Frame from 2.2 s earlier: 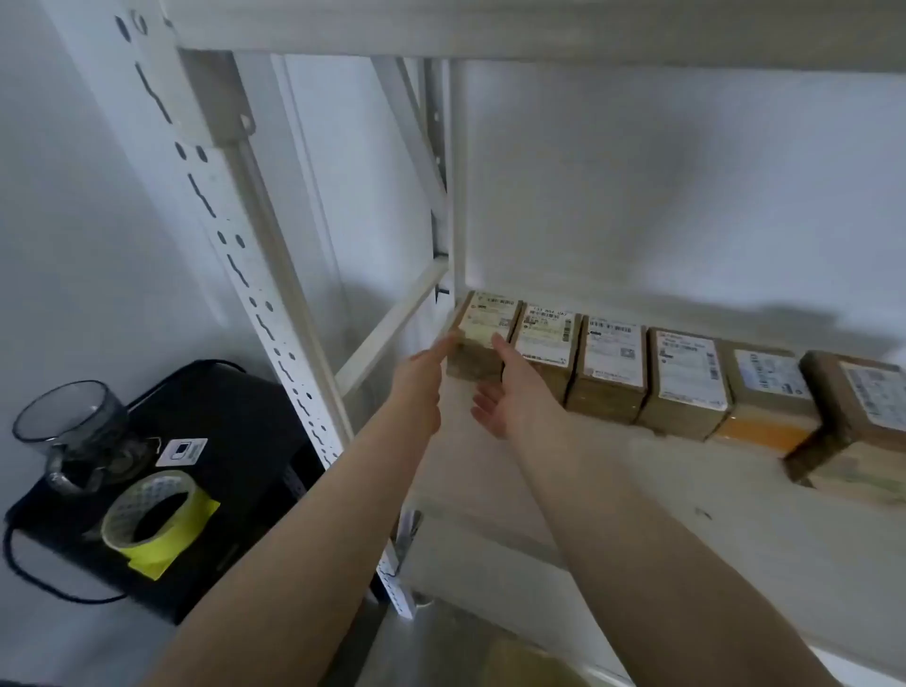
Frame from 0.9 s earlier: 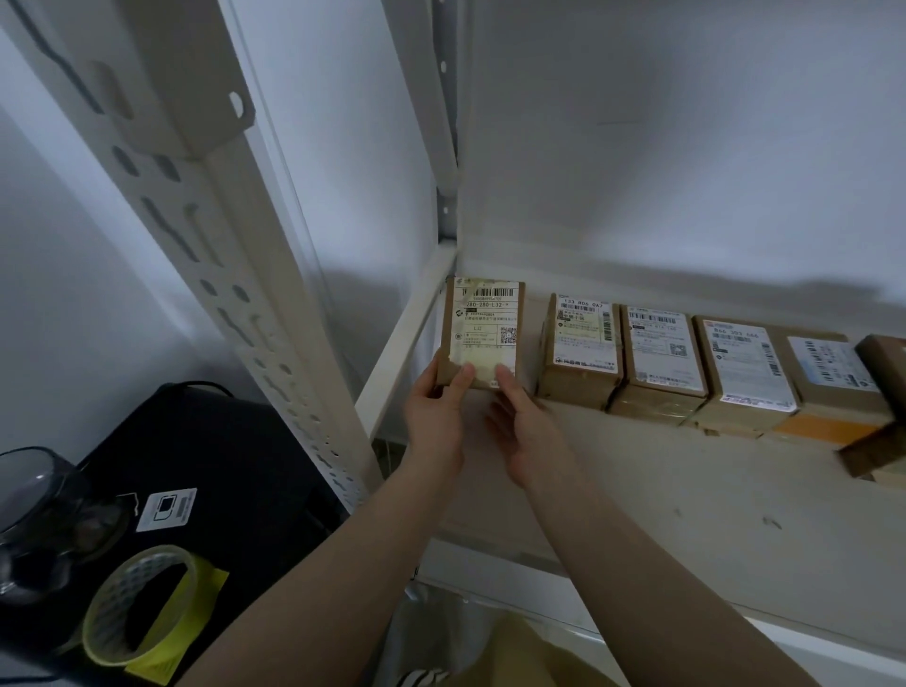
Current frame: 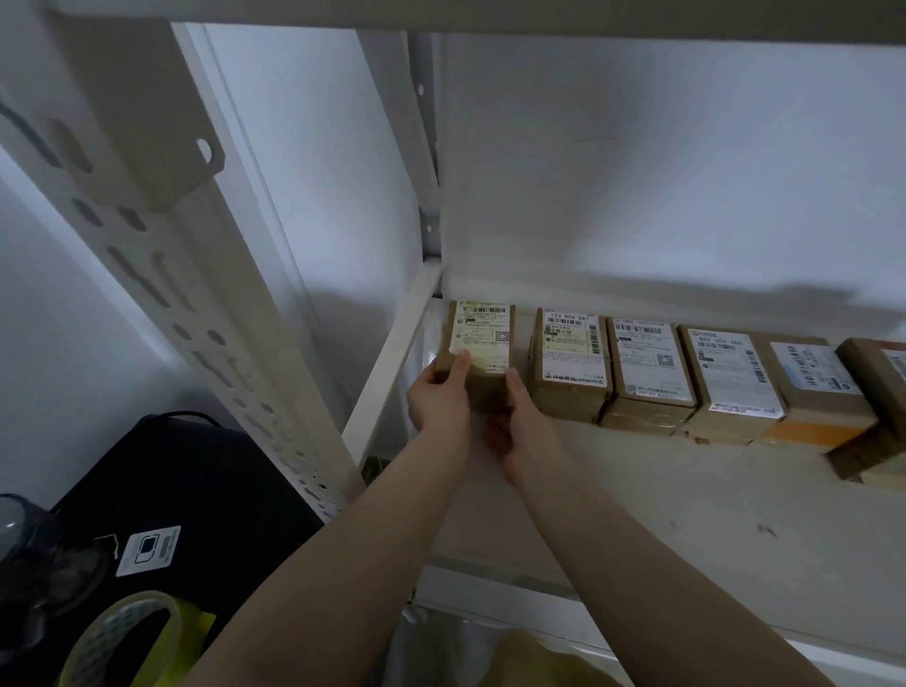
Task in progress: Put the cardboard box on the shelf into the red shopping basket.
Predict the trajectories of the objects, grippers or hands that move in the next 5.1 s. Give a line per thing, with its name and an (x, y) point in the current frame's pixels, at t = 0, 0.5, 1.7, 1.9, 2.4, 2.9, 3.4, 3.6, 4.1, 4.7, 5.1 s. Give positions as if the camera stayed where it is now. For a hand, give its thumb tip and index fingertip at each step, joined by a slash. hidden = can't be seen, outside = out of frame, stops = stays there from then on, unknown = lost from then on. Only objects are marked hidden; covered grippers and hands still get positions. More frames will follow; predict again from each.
small cardboard box with white and yellow label: (571, 363) (571, 363) (566, 369) (567, 372) (573, 364) (565, 353) (555, 355) (545, 354) stops
left hand: (469, 356)/(465, 358) (485, 338)/(445, 368) (556, 408)/(549, 403) (553, 411)/(547, 406) (559, 404)/(550, 397) (539, 382)/(514, 402) (497, 345)/(451, 355) (485, 355)/(457, 354) (493, 358)/(454, 357) (505, 371)/(448, 406) (658, 374)/(599, 415)
right hand: (498, 370)/(491, 393) (531, 372)/(525, 407) (566, 410)/(554, 411) (571, 412)/(558, 414) (571, 403)/(558, 404) (569, 380)/(551, 384) (565, 346)/(555, 380) (555, 350)/(576, 382) (561, 366)/(580, 384) (589, 390)/(578, 428) (658, 367)/(625, 395)

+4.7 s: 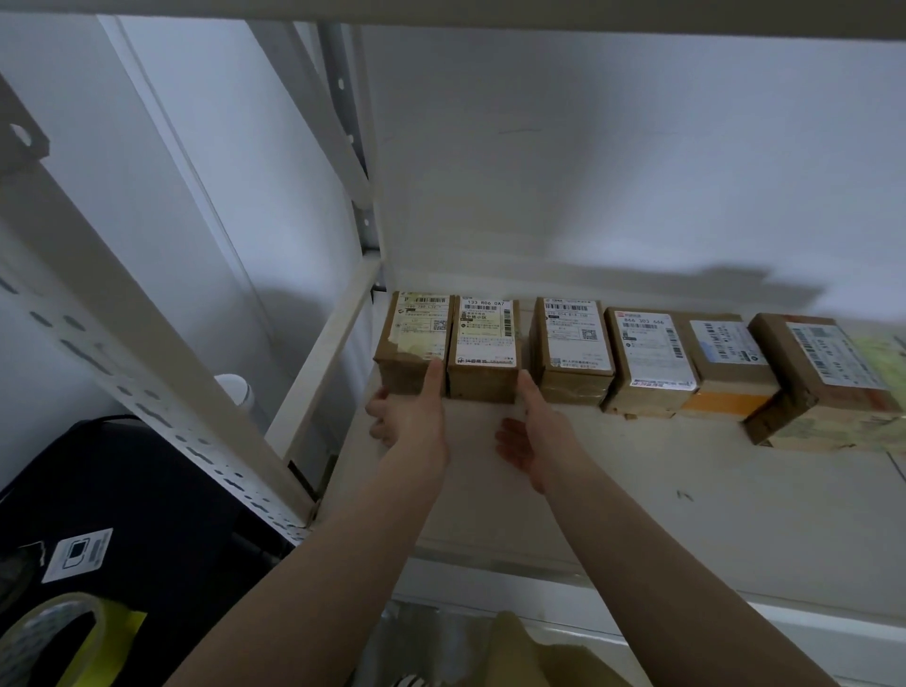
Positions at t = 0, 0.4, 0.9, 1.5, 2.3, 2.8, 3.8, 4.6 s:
small cardboard box with white QR code label: (573, 348) (568, 344) (567, 344) (569, 350) (572, 349) (570, 350) (572, 354) outside
left hand: (437, 358)/(388, 395) (574, 352)/(535, 397) (568, 362)/(536, 397) (555, 395)/(542, 387) (557, 398)/(543, 387) (554, 393)/(541, 386) (560, 399)/(547, 401) outside
right hand: (518, 372)/(511, 410) (581, 347)/(558, 377) (586, 370)/(565, 392) (578, 402)/(576, 401) (590, 392)/(572, 388) (588, 393)/(568, 385) (589, 398)/(576, 399) outside

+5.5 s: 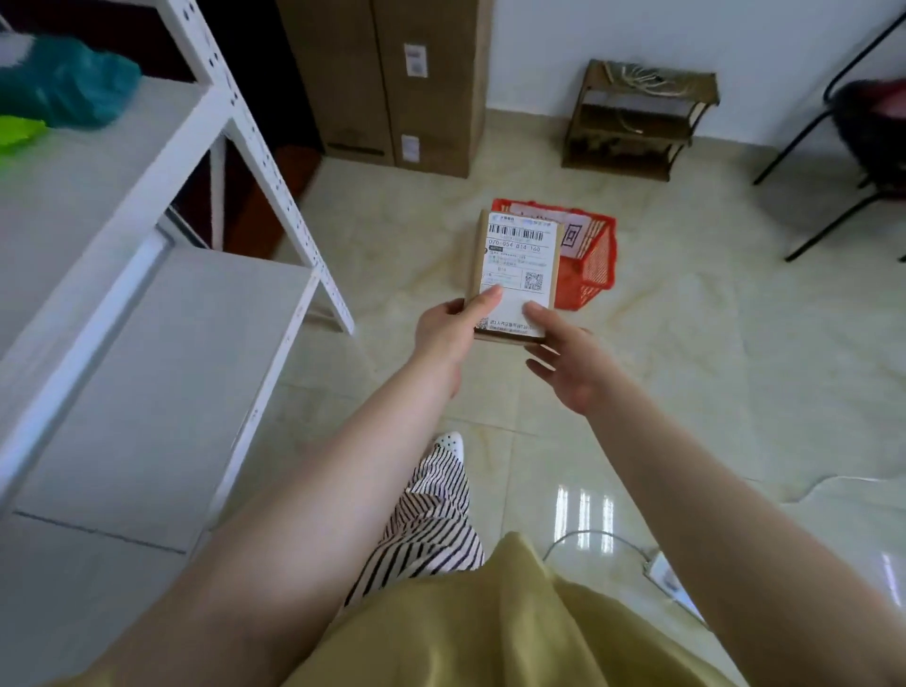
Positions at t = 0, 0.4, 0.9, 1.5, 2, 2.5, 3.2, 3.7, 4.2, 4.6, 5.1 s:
small cardboard box with white QR code label: (515, 275) (564, 160) (597, 74) (569, 85) (531, 221) (515, 250) (519, 215) hidden hidden hidden hidden
left hand: (501, 286)/(496, 301) (554, 156)/(544, 173) (594, 69)/(586, 86) (571, 81)/(566, 95) (529, 220)/(523, 227) (512, 253)/(506, 257) (510, 221)/(508, 228) (434, 145)/(431, 138) (283, 301)/(271, 290) outside outside
right hand: (522, 309)/(519, 314) (566, 182)/(564, 195) (603, 89)/(598, 106) (577, 87)/(578, 106) (533, 227)/(535, 233) (518, 257)/(518, 259) (523, 220)/(522, 227) (463, 117)/(456, 116) (285, 248)/(284, 253) outside/(5, 558) outside

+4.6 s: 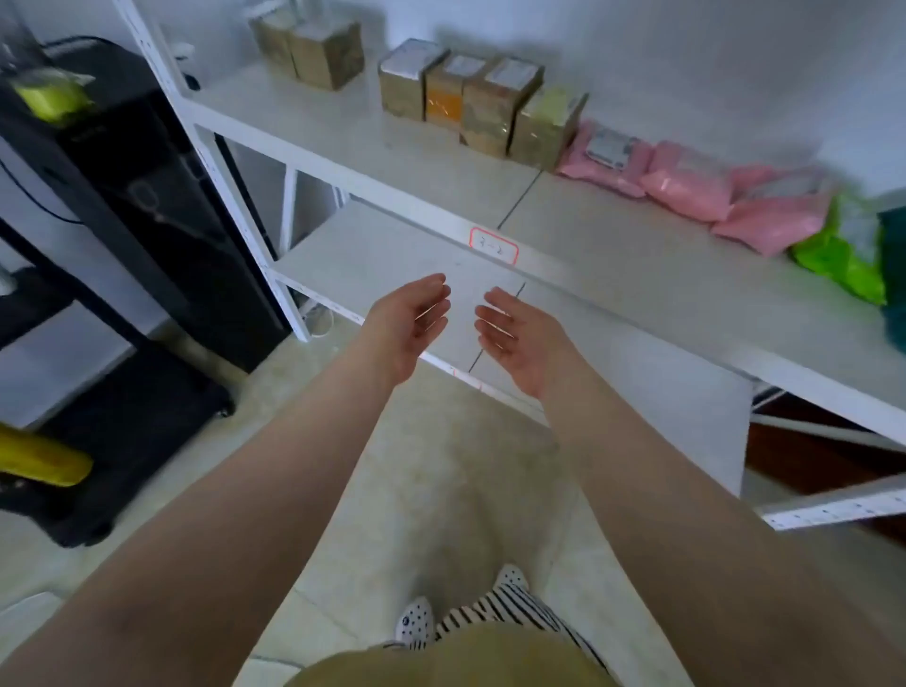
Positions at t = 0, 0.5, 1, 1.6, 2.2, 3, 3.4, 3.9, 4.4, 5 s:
small cardboard box with red-logo white label: (411, 76) (411, 76) (411, 76) (410, 65) (374, 21) (363, 22) (349, 37) (349, 36) (345, 29) (347, 29)
left hand: (442, 287)/(448, 279) (349, 112)/(355, 121) (359, 39)/(351, 60) (388, 50)/(394, 66) (342, 25)/(349, 11) outside (298, 12)/outside (307, 17)/(292, 6) (309, 17)/(294, 10) (423, 21)/(422, 17)
right hand: (488, 294)/(483, 299) (399, 119)/(403, 141) (390, 60)/(399, 106) (394, 55)/(395, 80) (361, 41)/(380, 61) (358, 32)/(372, 49) (351, 28)/(372, 70) (357, 44)/(381, 59) (357, 39)/(381, 58) (429, 57)/(429, 102)

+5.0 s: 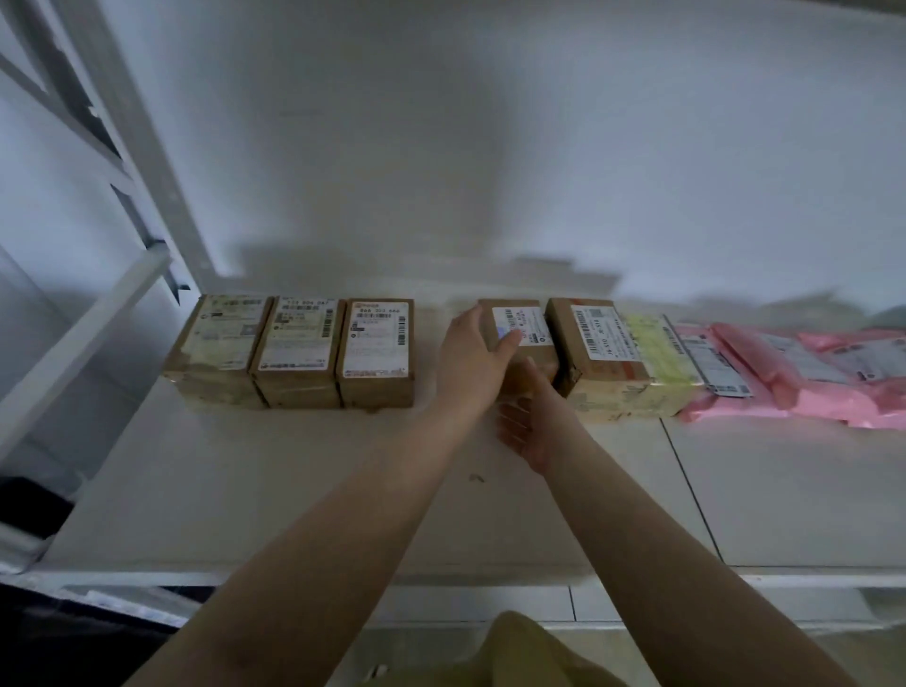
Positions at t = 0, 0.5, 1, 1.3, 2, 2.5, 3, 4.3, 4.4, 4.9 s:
small cardboard box with orange tape: (518, 337) (515, 339) (526, 341) (527, 341) (528, 307) (565, 340) (614, 365) (467, 344) stops
left hand: (517, 326)/(482, 304) (508, 347)/(504, 347) (512, 353)/(500, 340) (515, 354)/(492, 353) (498, 321)/(477, 315) (513, 300)/(523, 278) (545, 287)/(570, 271) (427, 338)/(371, 311) stops
right hand: (518, 356)/(505, 390) (525, 363)/(504, 390) (516, 368)/(491, 378) (515, 366)/(487, 389) (538, 339)/(526, 346) (513, 396)/(504, 357) (503, 405)/(499, 368) (480, 336)/(482, 346) (480, 336)/(479, 346) (475, 338)/(474, 353)

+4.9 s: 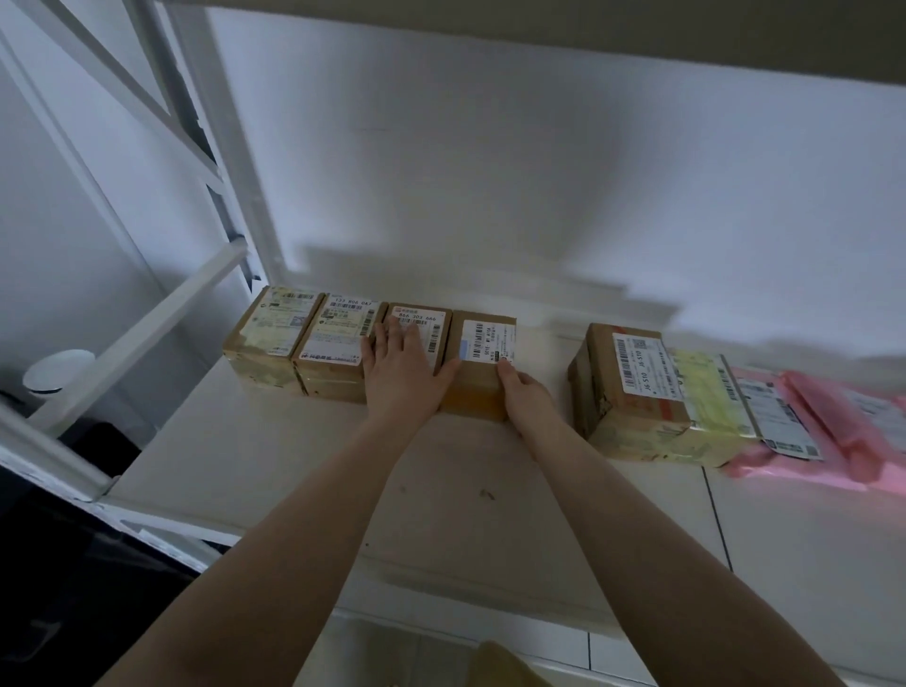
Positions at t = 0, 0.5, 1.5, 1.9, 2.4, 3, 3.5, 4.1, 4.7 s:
small cardboard box with orange tape: (478, 363) (532, 380) (532, 380) (532, 380) (532, 380) (532, 380) hidden hidden hidden
larger cardboard box with red stripe: (630, 390) (630, 390) (636, 357) (644, 386) (688, 412) outside hidden hidden hidden
left hand: (457, 350)/(406, 315) (572, 363)/(544, 332) (617, 372)/(621, 365) (613, 390)/(625, 365) (654, 416)/(661, 385) outside unknown
right hand: (502, 354)/(503, 369) (588, 414)/(553, 443) (693, 379)/(654, 391) (677, 423)/(647, 394) (729, 463)/(703, 425) outside unknown

